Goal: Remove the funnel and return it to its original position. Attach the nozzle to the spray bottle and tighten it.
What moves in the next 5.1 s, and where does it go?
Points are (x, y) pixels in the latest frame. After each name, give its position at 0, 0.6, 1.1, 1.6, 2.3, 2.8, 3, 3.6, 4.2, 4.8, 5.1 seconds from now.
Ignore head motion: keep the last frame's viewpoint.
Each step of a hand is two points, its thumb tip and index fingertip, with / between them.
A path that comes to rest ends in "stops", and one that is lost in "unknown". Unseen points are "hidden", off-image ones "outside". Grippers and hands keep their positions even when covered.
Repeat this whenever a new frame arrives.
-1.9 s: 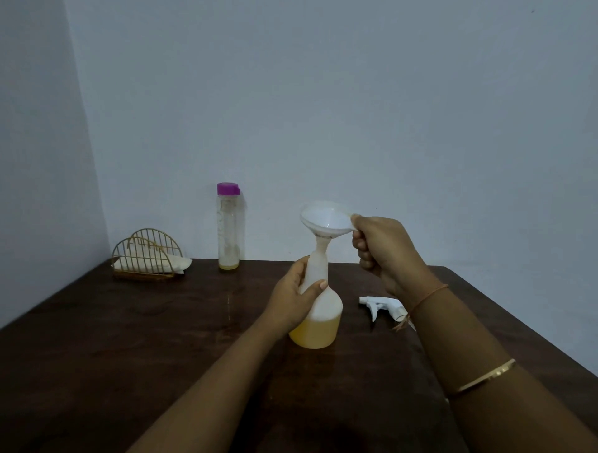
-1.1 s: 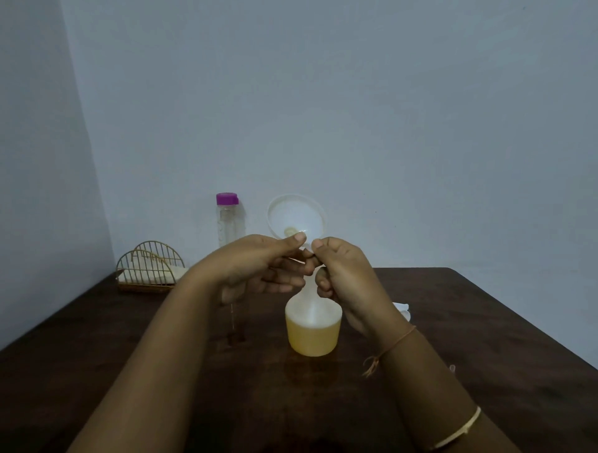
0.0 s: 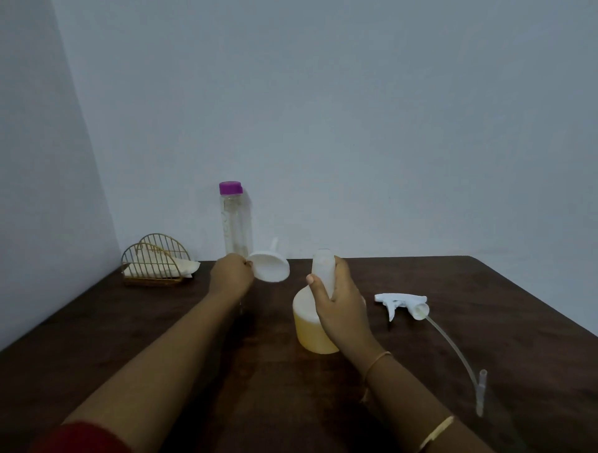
white plastic funnel: (270, 263) (268, 276) (266, 274) (276, 265) (279, 261) stops
translucent spray bottle with yellow liquid: (316, 308) (315, 307) (315, 308) (314, 307) (315, 307) (316, 307) (316, 309) (326, 309) (332, 307) (324, 310) (324, 310)
white trigger spray nozzle with tube: (404, 304) (404, 304) (404, 304) (404, 304) (404, 304) (404, 304) (404, 304) (404, 304) (406, 302) (395, 242) (397, 222)
left hand: (247, 259)/(244, 271) (244, 273)/(244, 272) (264, 275)/(253, 274) (277, 267)/(264, 270) (281, 263)/(267, 265) (276, 255)/(266, 247) (289, 259)/(287, 253) (306, 298)/(292, 256) (360, 326)/(358, 295) (410, 356)/(401, 373) (436, 397)/(431, 407)
right hand: (310, 273)/(321, 257) (308, 274)/(324, 255) (309, 275)/(325, 256) (307, 276)/(322, 258) (309, 275)/(322, 258) (308, 276)/(322, 257) (308, 277)/(319, 261) (412, 224)/(401, 223) (408, 293)/(428, 302) (399, 250)/(399, 264) (399, 234)/(392, 248)

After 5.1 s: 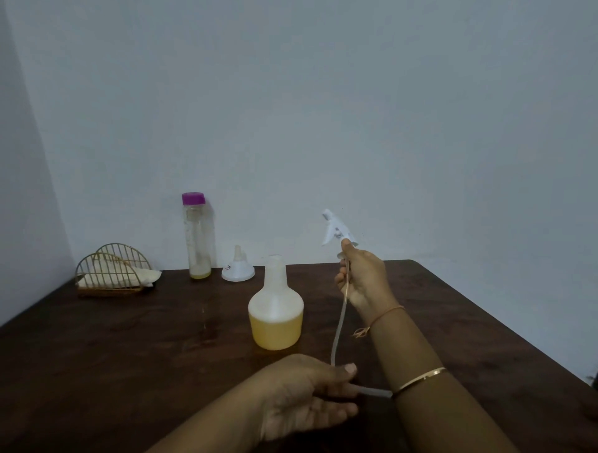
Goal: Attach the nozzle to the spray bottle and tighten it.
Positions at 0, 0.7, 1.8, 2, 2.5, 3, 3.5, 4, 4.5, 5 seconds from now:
white trigger spray nozzle with tube: (339, 231) (374, 221) (372, 173) (377, 164) (304, 194) (275, 244) (269, 239) stops
left hand: (360, 372)/(359, 383) (278, 265)/(279, 256) (285, 271)/(262, 234) (289, 280)/(265, 241) (288, 283)/(263, 245) (287, 284)/(277, 258) (284, 287)/(269, 261) (287, 285)/(271, 256) (286, 284)/(267, 248) (287, 285)/(267, 263)
right hand: (342, 241)/(336, 253) (350, 214)/(344, 217) (347, 173)/(347, 177) (358, 168)/(360, 167) (291, 212)/(289, 209) (265, 252)/(264, 258) (257, 256)/(277, 261) (285, 253)/(277, 220) (268, 238)/(286, 258) (265, 259)/(266, 248)

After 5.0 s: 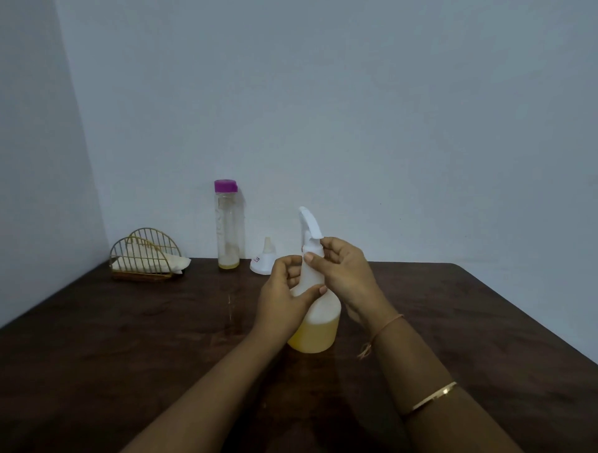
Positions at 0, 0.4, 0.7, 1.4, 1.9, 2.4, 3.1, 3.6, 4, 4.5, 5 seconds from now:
white trigger spray nozzle with tube: (310, 228) (318, 226) (325, 230) (329, 233) (321, 236) (308, 228) (307, 226) (311, 226) (311, 225) (321, 224) (322, 226)
left hand: (325, 284)/(304, 258) (327, 283)/(307, 262) (320, 283)/(306, 263) (324, 283)/(306, 248) (324, 282)/(309, 259) (322, 282)/(305, 257) (321, 281)/(306, 256) (315, 281)/(310, 262) (324, 281)/(310, 263) (328, 286)/(316, 264) (325, 283)/(315, 266)
right hand: (303, 254)/(305, 242) (306, 247)/(300, 241) (302, 248)/(311, 247) (356, 244)/(336, 242) (302, 257)/(310, 248) (300, 253)/(304, 256) (301, 252)/(305, 246) (300, 244)/(308, 256) (304, 238)/(294, 246) (299, 248)/(296, 251) (311, 241)/(307, 259)

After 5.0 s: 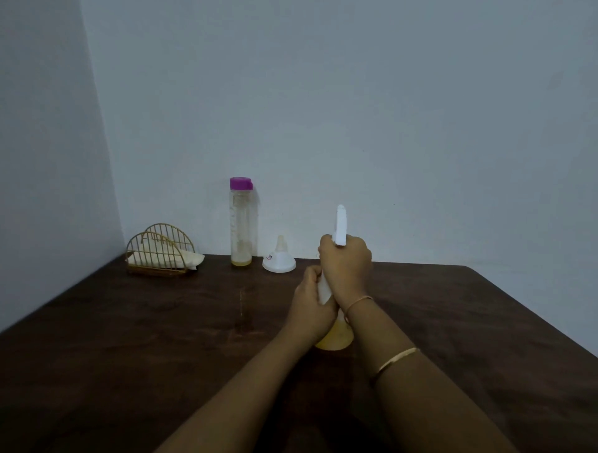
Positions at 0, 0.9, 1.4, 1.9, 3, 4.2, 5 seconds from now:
white trigger spray nozzle with tube: (340, 226) (344, 227) (347, 227) (350, 228) (354, 230) (356, 232) (363, 236)
right hand: (329, 240)/(324, 259) (325, 240)/(320, 248) (318, 241)/(311, 248) (312, 245)/(313, 244) (312, 248)/(305, 238) (368, 252)/(363, 241) (348, 250)/(335, 235)

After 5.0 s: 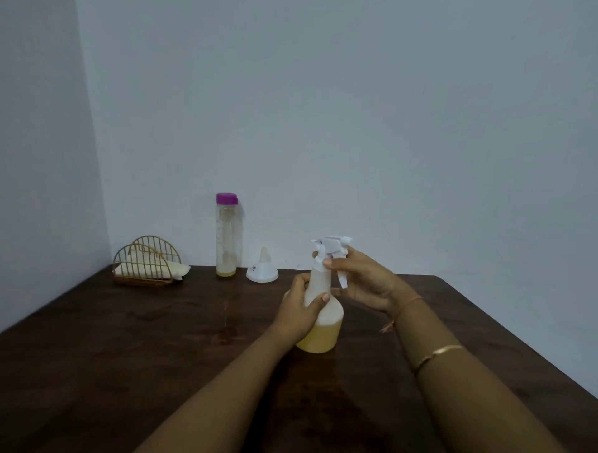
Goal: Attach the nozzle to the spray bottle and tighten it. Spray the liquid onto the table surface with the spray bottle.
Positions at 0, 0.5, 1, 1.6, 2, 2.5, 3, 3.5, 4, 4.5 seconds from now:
translucent spray bottle with yellow liquid: (320, 312) (323, 314) (326, 315) (327, 314) (328, 315) (325, 314) (328, 314) (334, 339) (333, 353) (364, 366)
white trigger spray nozzle with tube: (334, 248) (325, 246) (321, 244) (320, 241) (320, 239) (319, 240) (321, 240) (320, 254) (329, 261) (296, 280)
left hand: (326, 291)/(317, 277) (324, 289)/(318, 275) (325, 292)/(320, 272) (329, 290)/(320, 274) (328, 289)/(317, 270) (330, 291)/(320, 277) (331, 292)/(319, 274) (362, 366)/(319, 311) (363, 385)/(315, 317) (415, 385)/(331, 323)
right hand: (320, 260)/(310, 247) (297, 257)/(307, 259) (294, 247)/(303, 242) (305, 246)/(302, 253) (296, 250)/(300, 252) (297, 253)/(288, 251) (298, 247)/(297, 245) (293, 272)/(288, 261) (297, 288)/(293, 266) (273, 310)/(271, 301)

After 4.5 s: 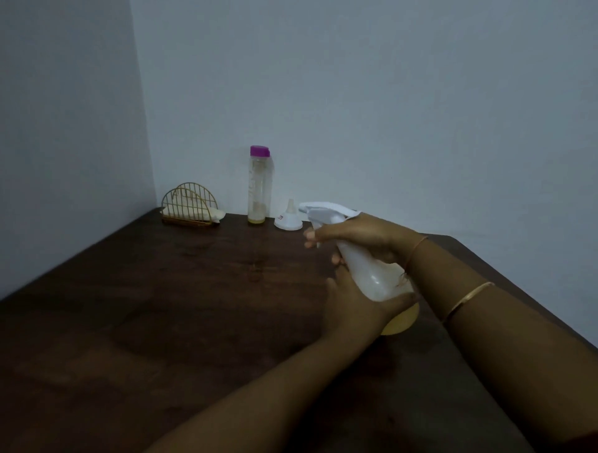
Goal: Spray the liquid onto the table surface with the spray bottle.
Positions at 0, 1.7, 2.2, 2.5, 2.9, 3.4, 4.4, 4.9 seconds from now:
translucent spray bottle with yellow liquid: (378, 282) (370, 291) (374, 297) (380, 296) (371, 284) (367, 299) (383, 304) (382, 307)
white trigger spray nozzle with tube: (327, 213) (303, 236) (313, 238) (320, 234) (329, 216) (294, 264) (308, 262) (316, 252)
left hand: (418, 296)/(352, 254) (387, 292)/(366, 282) (389, 298)/(368, 287) unknown
right hand: (308, 235)/(305, 230) (293, 258)/(306, 265) (304, 257)/(318, 265) (312, 251)/(324, 262) (310, 229)/(315, 243) (286, 284)/(297, 287) (293, 282)/(293, 273) (290, 251)/(310, 274)

